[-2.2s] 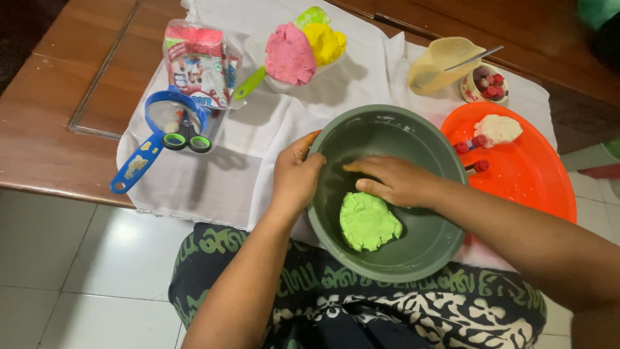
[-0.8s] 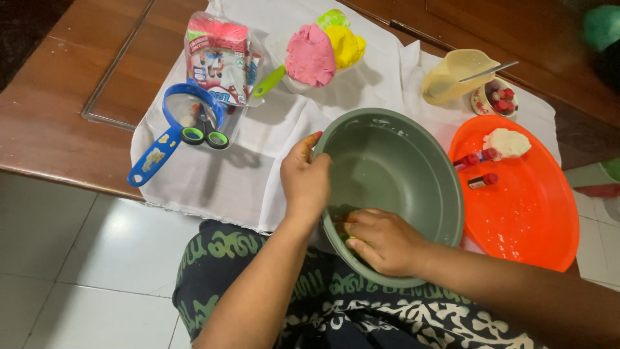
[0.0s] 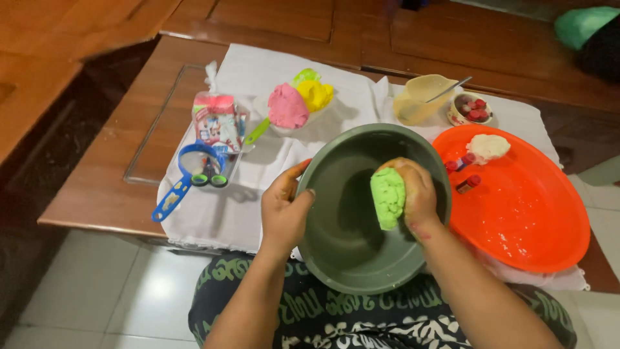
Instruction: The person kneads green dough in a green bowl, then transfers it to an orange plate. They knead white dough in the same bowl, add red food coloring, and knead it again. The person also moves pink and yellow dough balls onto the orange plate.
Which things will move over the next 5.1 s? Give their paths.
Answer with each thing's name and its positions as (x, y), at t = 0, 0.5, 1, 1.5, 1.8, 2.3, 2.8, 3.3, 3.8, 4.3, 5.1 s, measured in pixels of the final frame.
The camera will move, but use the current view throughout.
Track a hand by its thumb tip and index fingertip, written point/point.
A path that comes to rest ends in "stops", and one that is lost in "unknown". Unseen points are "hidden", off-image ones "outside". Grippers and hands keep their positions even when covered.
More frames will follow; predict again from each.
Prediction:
green plastic bowl: (373, 208) (394, 194) (392, 189) (364, 197) (365, 197) (367, 200) (369, 199) (367, 199) (361, 199) (355, 200) (353, 201)
green dough ball: (387, 197) (398, 194) (349, 217) (410, 186) (387, 201) (371, 231) stops
blue food coloring bottle with red cap: (465, 161) (465, 161) (465, 161) (465, 161) (465, 161) (465, 161) (465, 161) (465, 161) (465, 161) (465, 161) (438, 130)
left hand: (311, 196)/(310, 164) (341, 200)/(344, 168) (339, 187)/(342, 153) (306, 169)/(305, 145) (316, 163)/(317, 140) (315, 165)/(316, 146) (310, 162)/(311, 148) (312, 159)/(312, 147) (302, 154)/(303, 149) (296, 154)/(301, 150) (300, 164)/(300, 155)
right hand: (396, 165)/(376, 173) (422, 167)/(404, 172) (350, 207)/(352, 204) (424, 153)/(422, 171) (389, 173)/(380, 181) (373, 166)/(365, 171) (368, 195)/(366, 178) (377, 148)/(378, 161) (369, 193)/(367, 195) (498, 157)/(498, 152) (442, 126)/(445, 126)

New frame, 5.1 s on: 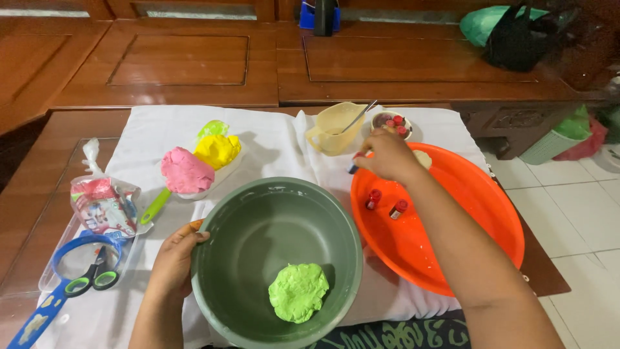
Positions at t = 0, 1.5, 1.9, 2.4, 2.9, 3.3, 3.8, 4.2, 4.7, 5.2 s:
green plastic bowl: (276, 262) (274, 238) (278, 239) (277, 237) (277, 236) (277, 236) (276, 245) (277, 268) (273, 270) (274, 274)
white dough ball: (421, 159) (421, 159) (421, 159) (421, 159) (421, 159) (421, 159) (421, 159) (413, 170) (417, 167) (412, 172)
blue food coloring bottle with red cap: (356, 163) (329, 177) stops
red food coloring bottle with red cap: (373, 200) (385, 119) (385, 120) hidden hidden hidden hidden hidden hidden hidden
dark food coloring bottle with red cap: (398, 209) (398, 209) (398, 209) (399, 214) (410, 116) (392, 113) hidden hidden hidden hidden
left hand: (205, 236)/(206, 224) (204, 249)/(204, 235) (201, 254)/(200, 238) (203, 255)/(205, 237) (202, 257)/(200, 238) (203, 255)/(205, 236) (204, 242)/(205, 227) (208, 238)/(208, 223) stops
right hand: (355, 160)/(361, 159) (386, 116)/(384, 111) (387, 116)/(389, 117) (396, 204)/(400, 195) (407, 111)/(415, 103) (391, 114)/(391, 108) (416, 150)/(436, 169) (415, 162)/(424, 171) (424, 160)/(431, 168) (414, 168)/(423, 173)

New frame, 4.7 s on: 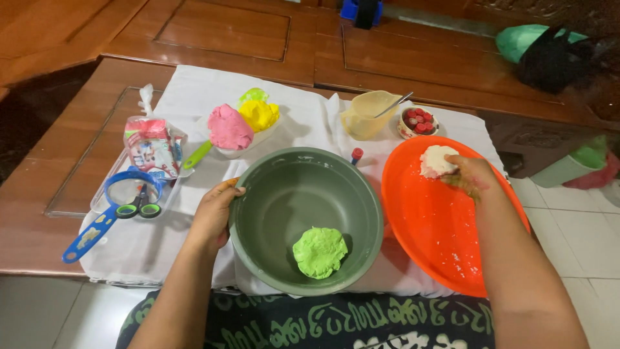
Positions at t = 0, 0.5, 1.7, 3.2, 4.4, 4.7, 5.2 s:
green plastic bowl: (306, 221) (307, 224) (312, 220) (313, 237) stops
white dough ball: (438, 161) (433, 164) (306, 203) stops
orange plastic plate: (453, 215) (453, 215) (446, 216) (304, 116) (348, 120) (358, 123) (362, 143)
left hand: (242, 191)/(242, 180) (244, 193)/(245, 181) (247, 186)/(246, 177) (225, 151)/(213, 110) (216, 175)/(220, 148) (224, 180)/(232, 155) (238, 194)/(255, 178)
right hand: (446, 154)/(451, 164) (437, 160)/(443, 167) (470, 188)/(477, 182) (452, 108)/(417, 127) (491, 197)/(462, 155) (457, 201)/(422, 167) (451, 196)/(411, 171)

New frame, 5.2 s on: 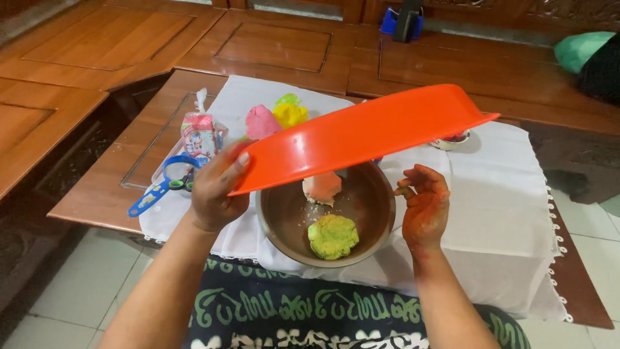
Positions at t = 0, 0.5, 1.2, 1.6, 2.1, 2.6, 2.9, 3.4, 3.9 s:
orange plastic plate: (360, 134) (337, 115) (330, 99) (325, 86) (323, 84) (329, 94) (326, 97) (317, 95) (328, 95)
left hand: (249, 169)/(259, 153) (222, 159)/(222, 134) (243, 147)/(239, 127) (241, 149)/(236, 129) (240, 151)/(233, 131) (246, 153)/(241, 136) (244, 156)/(241, 138) (237, 154)/(233, 135) (247, 161)/(246, 143)
right hand: (452, 192)/(417, 169) (394, 180)/(395, 158) (298, 139)/(294, 103) (305, 177)/(293, 150) (317, 180)/(310, 152) (320, 111)/(303, 55) (355, 124)/(380, 66) (346, 110)/(356, 65) (313, 90)/(309, 59)

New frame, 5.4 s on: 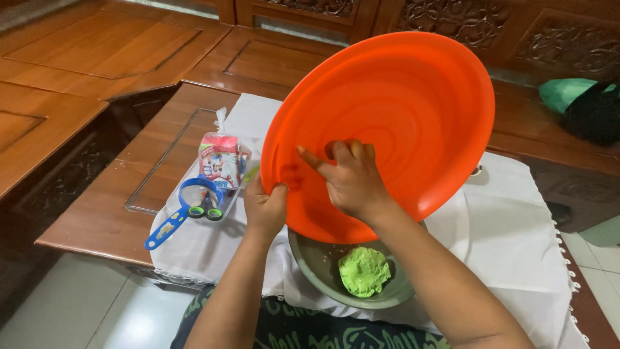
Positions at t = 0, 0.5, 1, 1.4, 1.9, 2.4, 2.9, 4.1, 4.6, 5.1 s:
orange plastic plate: (377, 137) (369, 128) (315, 111) (310, 110) (314, 114) (391, 149) (507, 240) (502, 259) stops
left hand: (283, 186)/(287, 170) (273, 185)/(273, 167) (243, 178)/(232, 158) (242, 182)/(231, 162) (245, 183)/(235, 166) (316, 182)/(297, 150) (383, 202)/(377, 199) (440, 242)/(440, 223) (432, 232)/(432, 222) (450, 221)/(451, 211)
right hand: (333, 170)/(300, 151) (327, 189)/(313, 182) (368, 225)/(386, 225) (377, 225)/(382, 215) (380, 223)/(385, 208) (481, 191)/(483, 184) (591, 298)/(587, 290) (497, 277)/(510, 282) (502, 280)/(509, 278) (501, 279)/(512, 283)

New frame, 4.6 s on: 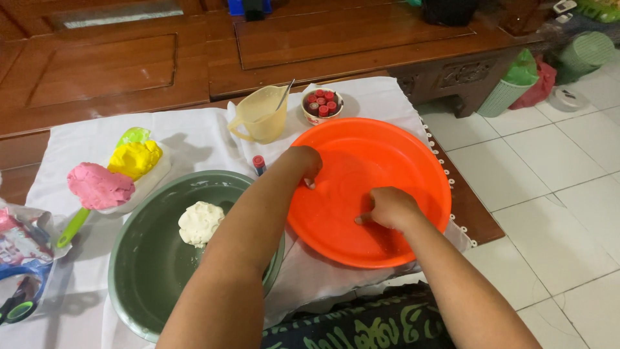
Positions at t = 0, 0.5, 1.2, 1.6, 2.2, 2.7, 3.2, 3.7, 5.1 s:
green dough ball: (242, 275) (242, 275) (242, 275) (242, 275) (242, 275) (242, 275) (237, 280) (214, 266) (312, 182)
left hand: (311, 188)/(312, 176) (316, 173)/(316, 161) (177, 201)/(175, 190) (5, 284)/outside outside (64, 241)/(49, 245) (125, 242)/(100, 219) (127, 240)/(102, 216) (121, 244)/(97, 219)
right hand: (360, 219)/(371, 210) (362, 215)/(373, 215) (357, 225)/(376, 212) (360, 220)/(379, 208) (359, 220)/(374, 209) (332, 200)/(345, 203) (239, 293)/(214, 260) (212, 279)/(203, 269) (319, 169)/(337, 154)

